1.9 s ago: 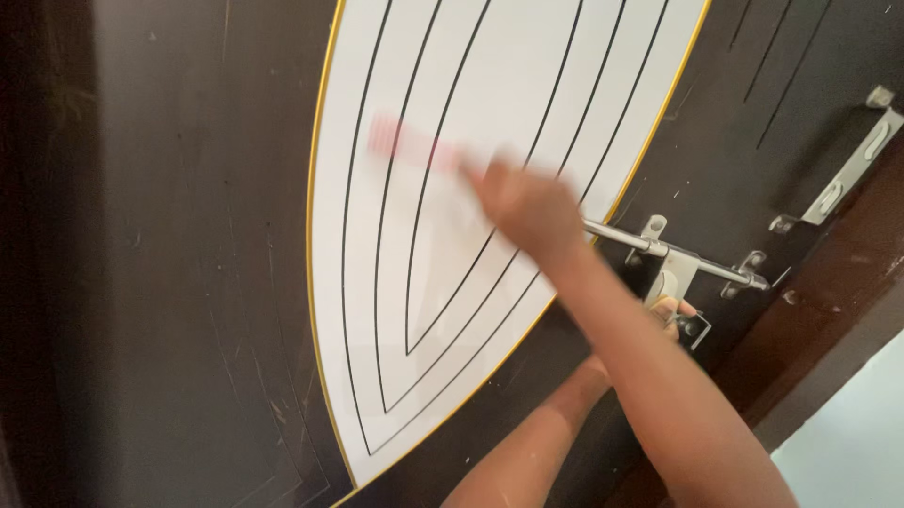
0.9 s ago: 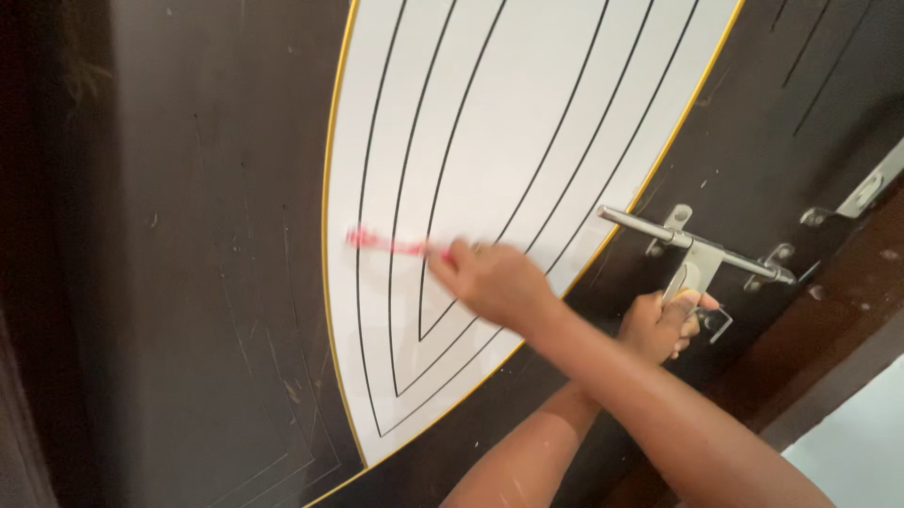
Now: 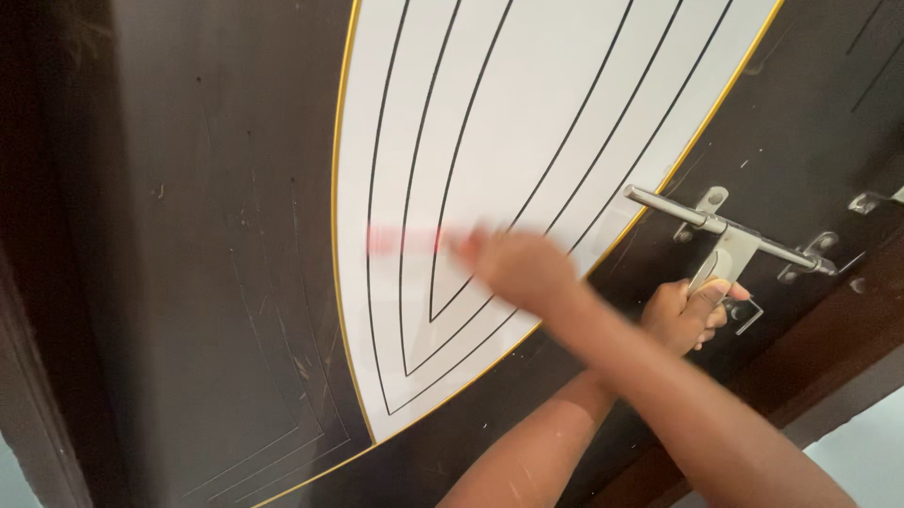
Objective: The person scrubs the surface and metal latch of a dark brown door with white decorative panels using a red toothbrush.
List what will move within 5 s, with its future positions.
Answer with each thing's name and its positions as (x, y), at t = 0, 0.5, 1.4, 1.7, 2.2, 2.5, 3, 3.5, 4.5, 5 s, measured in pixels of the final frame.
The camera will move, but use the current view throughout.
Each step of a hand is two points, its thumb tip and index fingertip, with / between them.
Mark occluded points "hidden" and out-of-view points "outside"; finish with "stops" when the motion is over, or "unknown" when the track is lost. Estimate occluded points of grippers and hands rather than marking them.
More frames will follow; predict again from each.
red toothbrush: (441, 240) (465, 225) (476, 222) (626, 264) (637, 378) (574, 372) (518, 324) (508, 322) (472, 340) (461, 347)
metal sliding latch bolt with hasp: (740, 237) (739, 239) (735, 239) (732, 241) (712, 239) (729, 246) (738, 238) stops
left hand: (720, 287)/(742, 305) (721, 290)/(743, 309) (714, 290)/(735, 305) (706, 290)/(723, 304) (675, 303)/(683, 303) (622, 294)/(627, 279) (663, 202)/(646, 197) (666, 193)/(642, 200) (653, 198)/(649, 189) (651, 200)/(653, 191)
right hand: (474, 255)/(456, 239) (505, 256)/(490, 236) (500, 250)/(498, 230) (619, 294)/(627, 267) (608, 392)/(625, 367) (549, 393)/(561, 368) (496, 367)/(521, 336) (486, 353)/(515, 324) (429, 382)/(468, 354) (406, 393)/(446, 367)

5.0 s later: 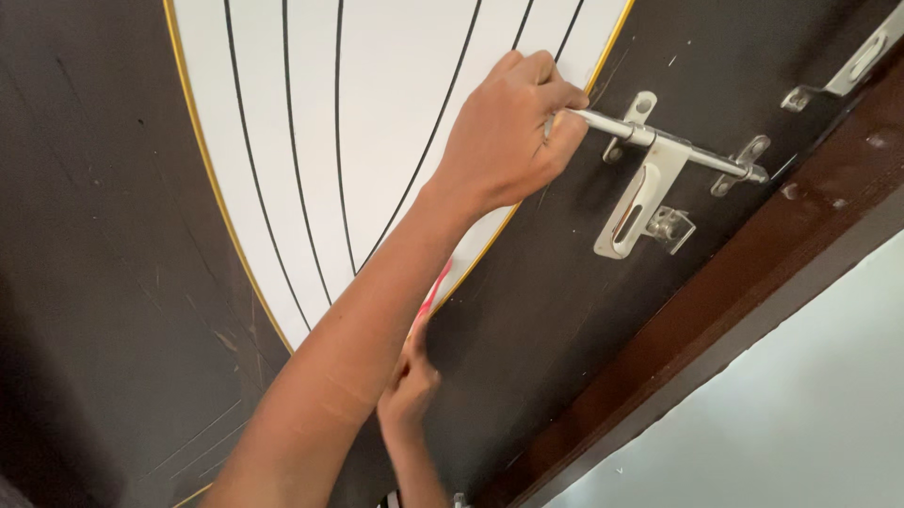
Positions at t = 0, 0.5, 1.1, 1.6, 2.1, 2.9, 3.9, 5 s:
red toothbrush: (428, 303) (475, 289) (479, 277) (432, 325) (426, 281) hidden (355, 313) (328, 254)
left hand: (571, 115)/(579, 103) (573, 120)/(587, 103) (571, 120)/(585, 102) (575, 118)/(584, 98) (567, 110)/(576, 114) (570, 107)/(580, 114) (581, 166)/(573, 114) (584, 169)/(576, 122)
right hand: (375, 356)/(416, 325) (448, 330)/(470, 304) (453, 322)/(475, 293) (420, 355)/(438, 325) (402, 329)/(426, 298) (368, 403)/(372, 370) (344, 317)/(354, 280) (326, 297)/(336, 264)

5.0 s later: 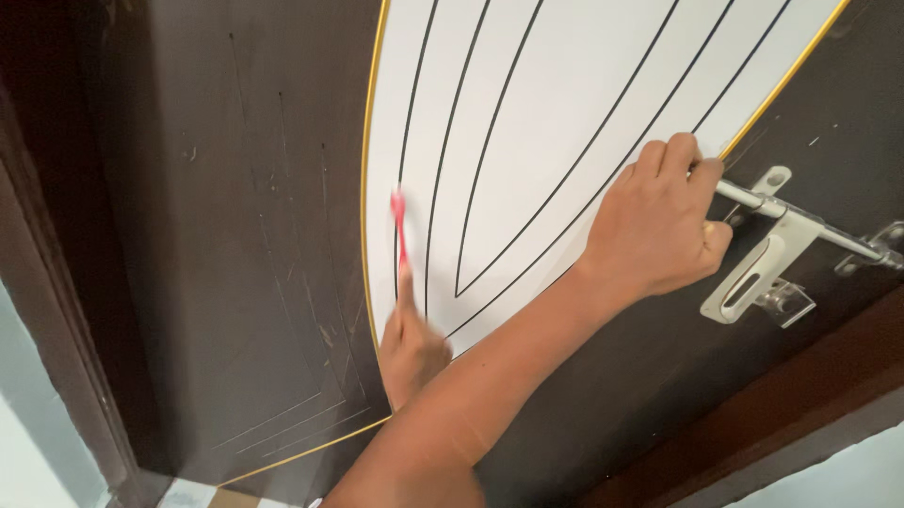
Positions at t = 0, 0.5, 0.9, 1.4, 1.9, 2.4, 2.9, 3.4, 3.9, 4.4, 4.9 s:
red toothbrush: (404, 258) (399, 276) (415, 320) (434, 370) (451, 415) (524, 377) (493, 371) (444, 395) (430, 382) (414, 405) (429, 391)
metal sliding latch bolt with hasp: (799, 224) (818, 230) (820, 230) (837, 235) (848, 239) (853, 239) (859, 247) (843, 244) stops
left hand: (701, 231)/(700, 179) (725, 216)/(717, 171) (720, 173)/(726, 167) (710, 170)/(740, 159) (704, 187)/(742, 163) (694, 195)/(742, 167) (694, 197)/(748, 167) (688, 197)/(730, 168) (682, 199)/(728, 164) (686, 196)/(729, 165) (689, 194)/(732, 163)
right hand: (394, 300)/(409, 269) (394, 322)/(408, 294) (421, 431)/(422, 407) (424, 437)/(420, 403) (470, 435)/(472, 411) (524, 410)/(525, 389) (483, 397)/(483, 399) (432, 408)/(425, 405) (408, 398)/(404, 389) (403, 422)/(411, 417) (421, 401)/(434, 395)

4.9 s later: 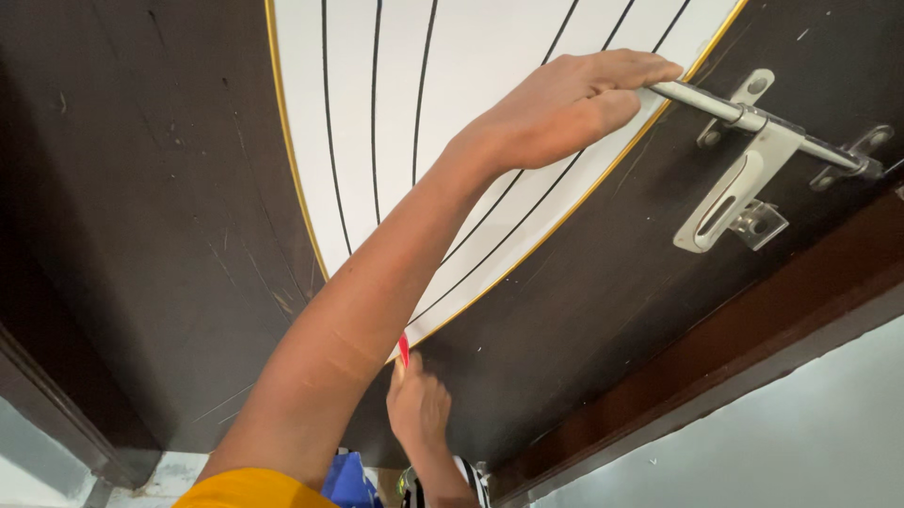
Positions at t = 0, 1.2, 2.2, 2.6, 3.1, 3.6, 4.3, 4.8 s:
red toothbrush: (404, 346) (442, 354) (641, 241) (663, 208) (679, 178) (750, 211) (752, 252) (676, 242)
metal sliding latch bolt with hasp: (781, 134) (773, 131) (790, 148) (796, 152) (810, 150) (794, 140) (790, 144) (784, 145)
left hand: (626, 105)/(673, 67) (628, 142)/(666, 63) (662, 105)/(663, 81) (663, 123)/(671, 84) (654, 101)/outside (660, 113)/(681, 77) (680, 108)/(681, 73) (675, 113)/(667, 78)
right hand: (396, 356)/(410, 350) (438, 360)/(445, 359) (612, 279)/(613, 280) (635, 265)/(684, 230) (686, 260)/(706, 205) (744, 271)/(777, 229) (708, 290)/(725, 271) (636, 278)/(656, 257)

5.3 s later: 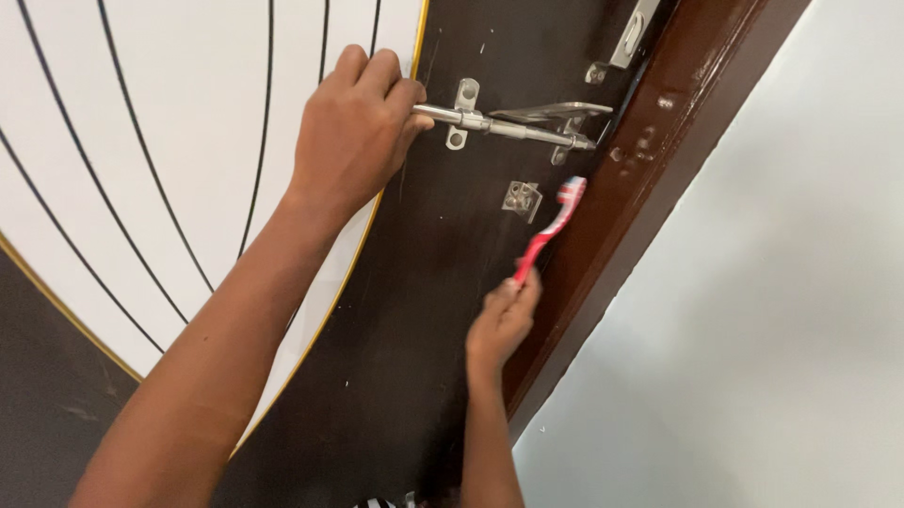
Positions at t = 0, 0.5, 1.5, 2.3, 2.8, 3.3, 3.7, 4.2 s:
red toothbrush: (538, 243) (540, 250) (476, 317) (509, 332) (527, 288) (501, 351) (492, 378) (470, 405)
left hand: (429, 127)/(414, 99) (433, 126)/(408, 103) (422, 111)/(398, 96) (416, 111)/(394, 100) (409, 107)/(394, 94) (414, 104)/(396, 91) (418, 103)/(399, 96) (413, 112)/(393, 103)
right hand: (506, 277)/(520, 255) (519, 270)/(546, 248) (445, 335)/(462, 317) (492, 361)/(498, 349) (503, 314)/(502, 304) (494, 358)/(495, 349) (485, 388)/(484, 379) (465, 421)/(460, 413)

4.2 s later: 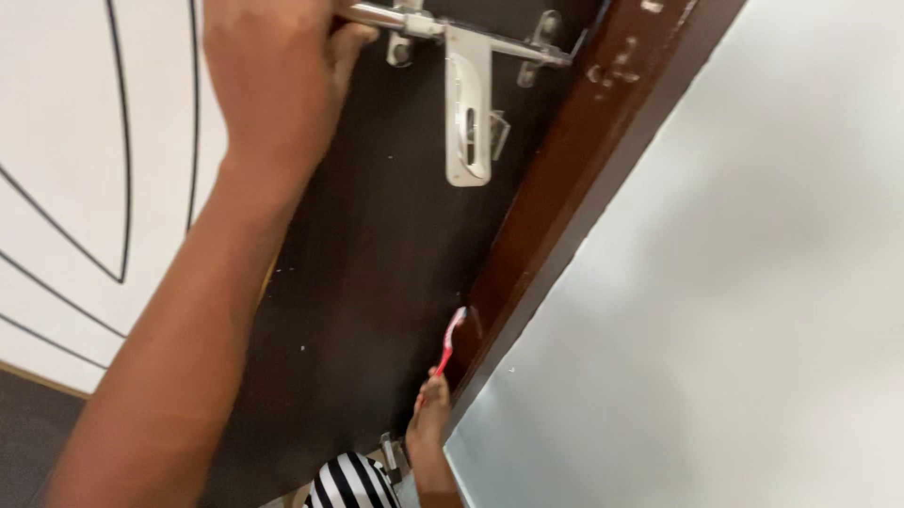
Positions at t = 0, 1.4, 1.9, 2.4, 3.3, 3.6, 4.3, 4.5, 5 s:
red toothbrush: (444, 358) (524, 293) (465, 349) (370, 327) (142, 402) (130, 348) (52, 507) outside outside
metal sliding latch bolt with hasp: (468, 40) (466, 41) (466, 42) (465, 43) (443, 35) (427, 41) hidden hidden hidden
right hand: (440, 375)/(434, 367) (513, 326)/(519, 311) (456, 370)/(441, 372) (367, 353)/(365, 355) (187, 391)/(207, 387) (173, 370)/(187, 368) (103, 494)/(78, 489) outside outside

